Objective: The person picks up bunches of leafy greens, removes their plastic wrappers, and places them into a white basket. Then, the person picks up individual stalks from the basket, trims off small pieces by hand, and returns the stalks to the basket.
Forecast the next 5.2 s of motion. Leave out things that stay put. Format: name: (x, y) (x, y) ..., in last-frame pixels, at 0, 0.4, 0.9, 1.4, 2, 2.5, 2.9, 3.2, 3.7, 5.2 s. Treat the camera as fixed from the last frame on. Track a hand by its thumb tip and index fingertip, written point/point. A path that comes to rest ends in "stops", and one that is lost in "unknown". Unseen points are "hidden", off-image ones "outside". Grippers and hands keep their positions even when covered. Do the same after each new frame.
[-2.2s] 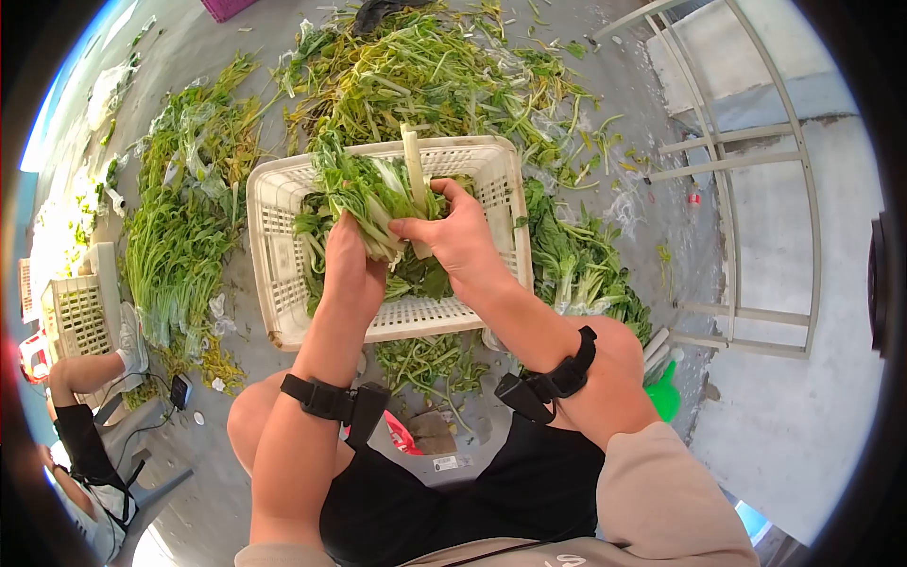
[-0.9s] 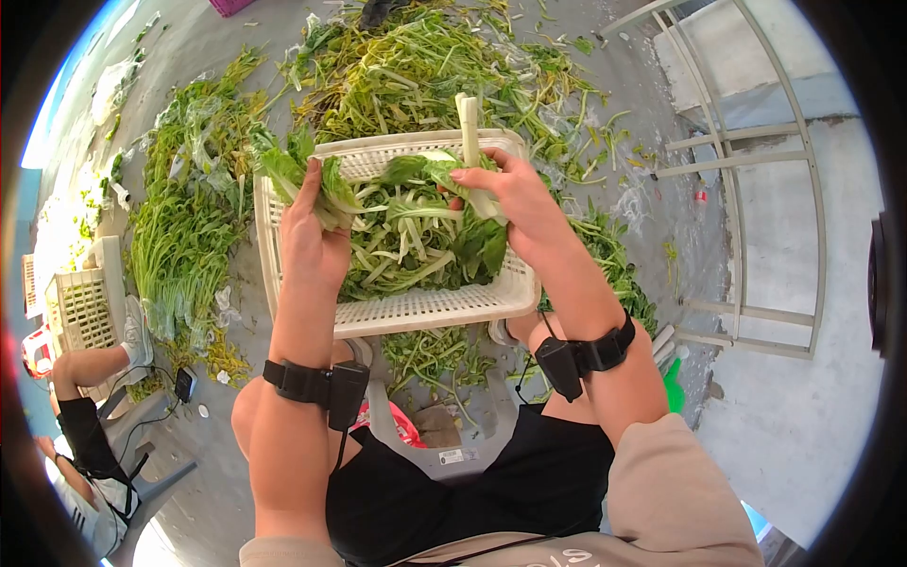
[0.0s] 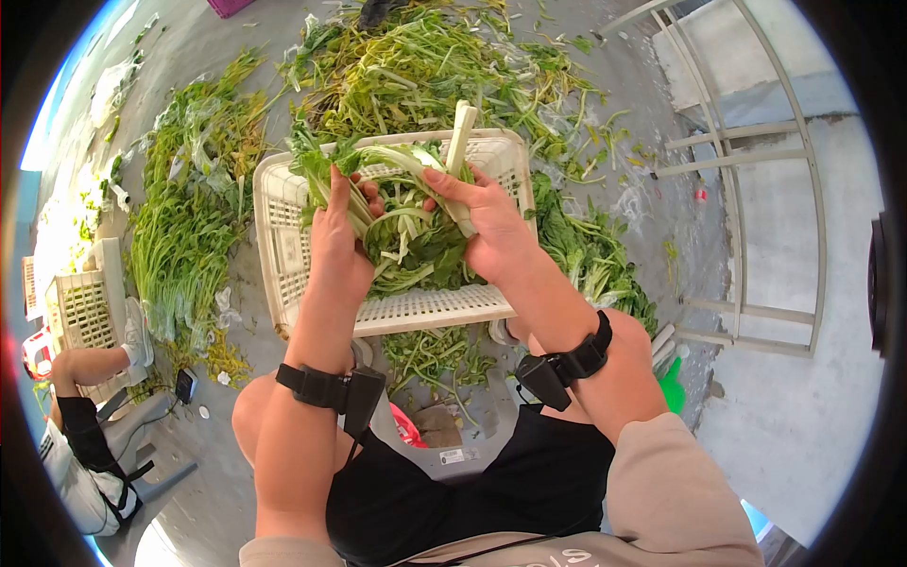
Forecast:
bunch of leafy greens: (329, 177) (349, 176) (347, 177) (309, 172) (372, 180) (350, 177) (343, 175) (361, 187) (359, 169) (346, 160)
handful of pale leafy stalks: (453, 187) (428, 199) (424, 193) (471, 165) (447, 167) (445, 166) (420, 176) (457, 158) (421, 191) (422, 177)
left hand: (336, 172)/(355, 178) (331, 172)/(375, 179) (363, 170)/(376, 178) (319, 164)/(336, 172) (345, 173)/(400, 172) (369, 179)/(372, 180) (355, 170)/(373, 181) (335, 180)/(384, 190) (369, 173)/(392, 176) (397, 180)/(382, 175)
right hand: (428, 174)/(435, 167) (398, 204)/(417, 186) (395, 203)/(414, 184) (447, 165)/(449, 153) (436, 150)/(442, 138) (418, 175)/(434, 156) (397, 213)/(421, 170) (431, 167)/(446, 142) (391, 222)/(424, 184) (398, 218)/(416, 178)

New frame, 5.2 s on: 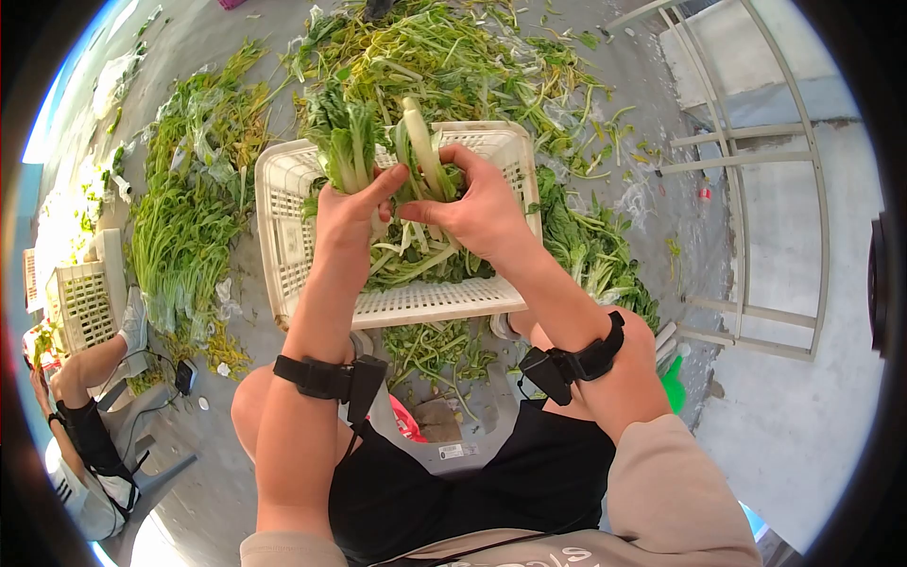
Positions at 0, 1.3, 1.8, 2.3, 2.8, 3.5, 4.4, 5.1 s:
bunch of leafy greens: (349, 149) (331, 159) (333, 161) (370, 182) (358, 166) (356, 161) (359, 155) (324, 160)
handful of pale leafy stalks: (425, 167) (450, 175) (442, 174) (438, 134) (426, 182) (430, 175) (450, 179) (503, 166)
left hand: (400, 169)/(385, 165) (364, 165)/(382, 158) (359, 160)/(373, 155) (345, 160)/(383, 164) (375, 169)/(381, 167) (385, 164)/(385, 168) (402, 177)/(390, 170) (368, 164)/(361, 161)
right hand: (400, 208)/(420, 168) (431, 188)/(440, 163) (412, 192)/(429, 166) (413, 173)/(426, 140) (403, 200)/(413, 184) (427, 179)/(416, 173) (429, 183)/(434, 178) (495, 151)/(498, 142)

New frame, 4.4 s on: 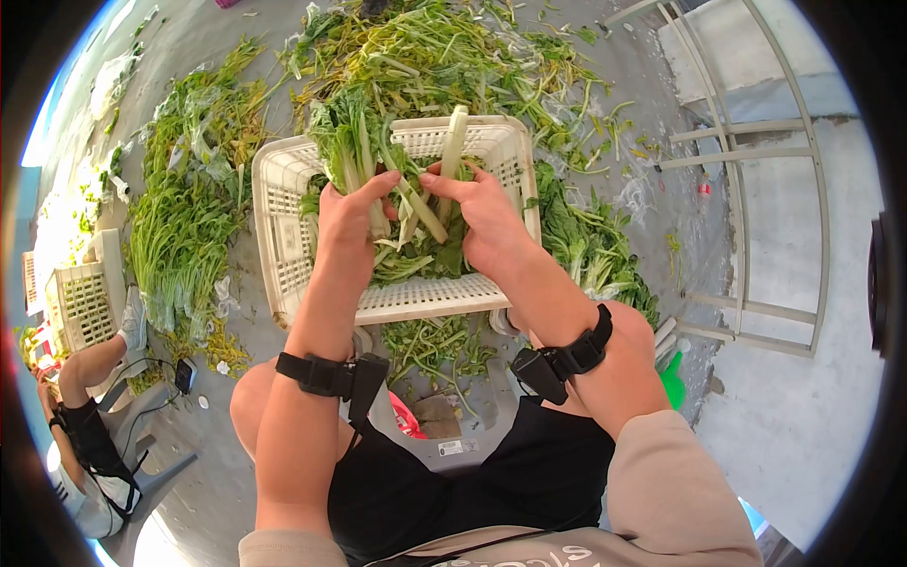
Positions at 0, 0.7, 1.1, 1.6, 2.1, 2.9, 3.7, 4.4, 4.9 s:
bunch of leafy greens: (354, 150) (319, 155) (332, 153) (327, 153) (361, 165) (338, 154) (288, 156) (353, 148) (319, 142)
handful of pale leafy stalks: (446, 173) (500, 160) (434, 170) (417, 187) (455, 125) (429, 176) (443, 166) (451, 160) (435, 168)
left hand: (398, 172)/(386, 165) (364, 159)/(356, 156) (372, 161)/(368, 158) (363, 160)/(358, 155) (349, 147)/(382, 161) (366, 156)/(366, 162) (316, 149)/(318, 152) (383, 161)/(374, 160) (358, 149)/(355, 145)
right hand: (425, 178)/(430, 172) (492, 145)/(494, 136) (407, 184)/(411, 181) (391, 209)/(391, 201) (431, 141)/(430, 142) (397, 190)/(399, 193) (416, 175)/(419, 176) (427, 167)/(423, 166) (407, 197)/(413, 190)

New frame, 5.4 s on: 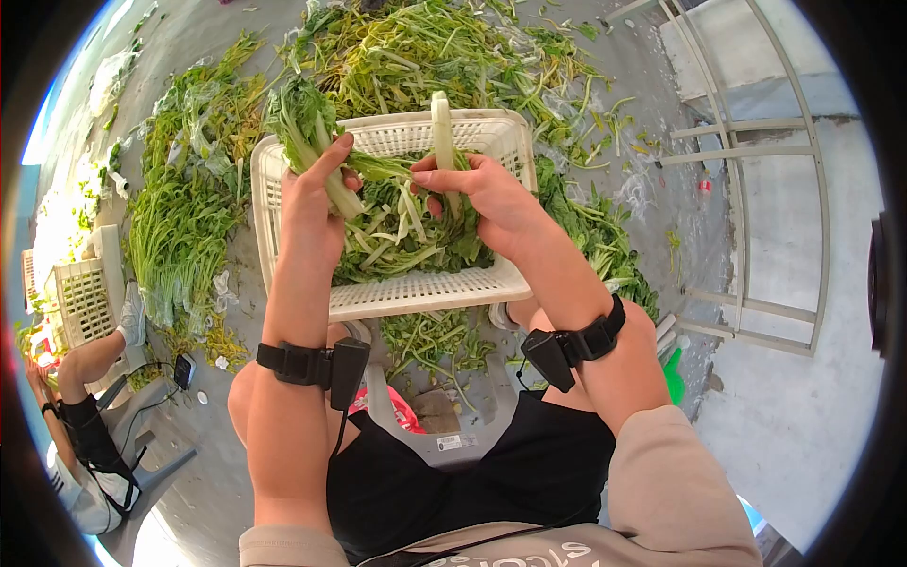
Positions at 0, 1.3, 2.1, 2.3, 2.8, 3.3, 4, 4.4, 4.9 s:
bunch of leafy greens: (309, 137) (337, 146) (343, 144) (333, 142) (329, 139) (312, 138) (360, 141) (389, 144) (395, 147)
handful of pale leafy stalks: (444, 156) (434, 143) (419, 153) (418, 163) (450, 158) (460, 198) (510, 150) (478, 138) (467, 139)
left hand: (344, 140)/(342, 136) (348, 141)/(364, 145) (352, 142)/(367, 145) (361, 143)/(368, 142) (367, 149)/(370, 142) (349, 144)/(350, 140) (388, 154)/(395, 147) (404, 154)/(424, 161) (438, 178)/(438, 164)
right hand: (420, 173)/(419, 170) (413, 159)/(406, 156) (413, 160)/(407, 163) (407, 168)/(403, 168) (448, 134)/(437, 147) (446, 149)/(451, 166) (488, 106)/(490, 107) (426, 142)/(430, 133) (420, 146)/(426, 149)

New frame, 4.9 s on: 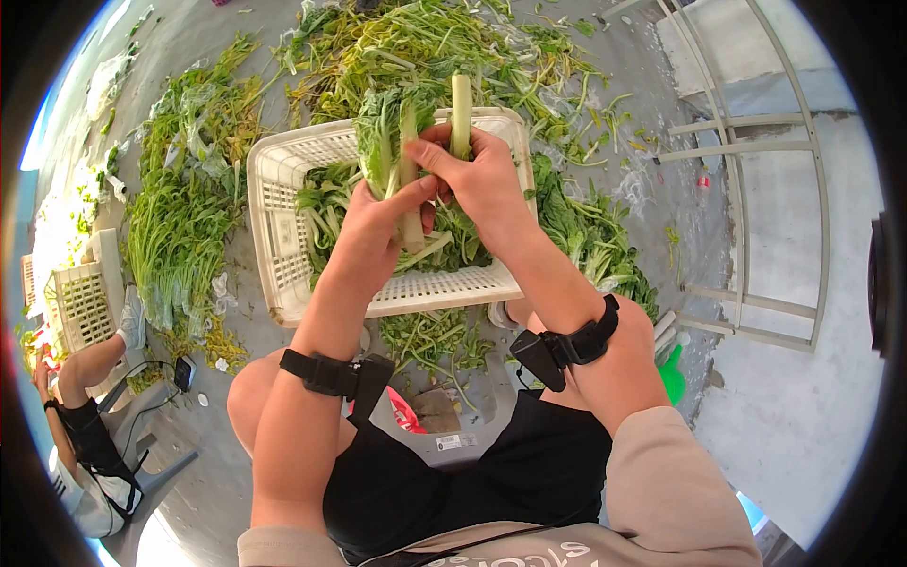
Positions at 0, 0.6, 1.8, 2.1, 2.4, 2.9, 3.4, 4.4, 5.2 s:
bunch of leafy greens: (388, 147) (342, 150) (332, 147) (348, 142) (376, 149) (390, 143) (342, 146) (424, 139) (355, 141)
handful of pale leafy stalks: (461, 137) (450, 153) (443, 173) (482, 144) (448, 156) (437, 152) (434, 172) hidden hidden
single leafy stalk: hidden hidden hidden hidden hidden hidden hidden (464, 195) (410, 188)
left hand: (432, 178)/(431, 163) (363, 161)/(367, 157) (362, 150)/(357, 139) (387, 148)/(385, 151) (342, 134)/(403, 143) (367, 140)/(415, 159) (377, 154)/(377, 158) (443, 219)/(445, 185) (393, 164)/(389, 153)
right hand: (413, 145)/(420, 148) (432, 131)/(417, 153) (430, 147)/(425, 156) (468, 111)/(458, 114) (423, 141)/(408, 142) (400, 168)/(402, 166) (418, 150)/(417, 171) (456, 229)/(478, 249) (408, 187)/(414, 186)

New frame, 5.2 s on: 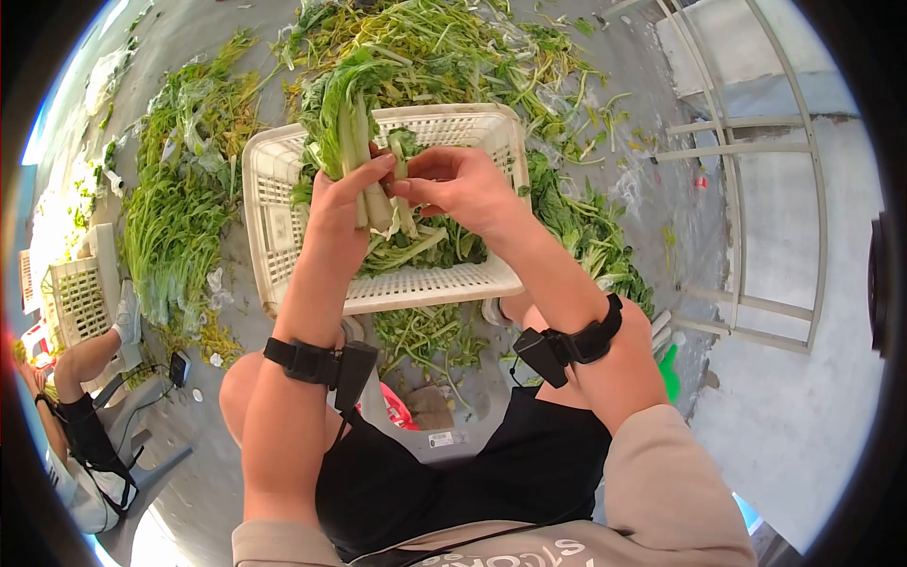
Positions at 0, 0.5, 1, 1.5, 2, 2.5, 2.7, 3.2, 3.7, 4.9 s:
bunch of leafy greens: (347, 135) (370, 152) (352, 145) (240, 144) (203, 183) (225, 168) (281, 158) (342, 154) (325, 138) (255, 164)
single leafy stalk: (402, 181) (427, 90) hidden hidden hidden hidden hidden hidden hidden hidden
single leafy stalk: hidden hidden hidden hidden hidden (402, 206) (406, 134) (374, 157) hidden hidden
left hand: (385, 158)/(381, 147) (360, 140)/(388, 165) (373, 145)/(383, 168) (261, 132)/(270, 126) (215, 159)/(226, 154) (244, 153)/(253, 159) (294, 159)/(309, 160) (348, 154)/(381, 157) (334, 152)/(346, 140) (272, 155)/(279, 158)
right hand: (400, 180)/(406, 180) (428, 119)/(421, 105) (378, 189)/(382, 186) (459, 206)/(463, 203) (421, 253)/(413, 247) (402, 215)/(408, 212) (412, 162)/(406, 157) (375, 162)/(373, 152) (396, 136)/(398, 135) (398, 216)/(405, 197)

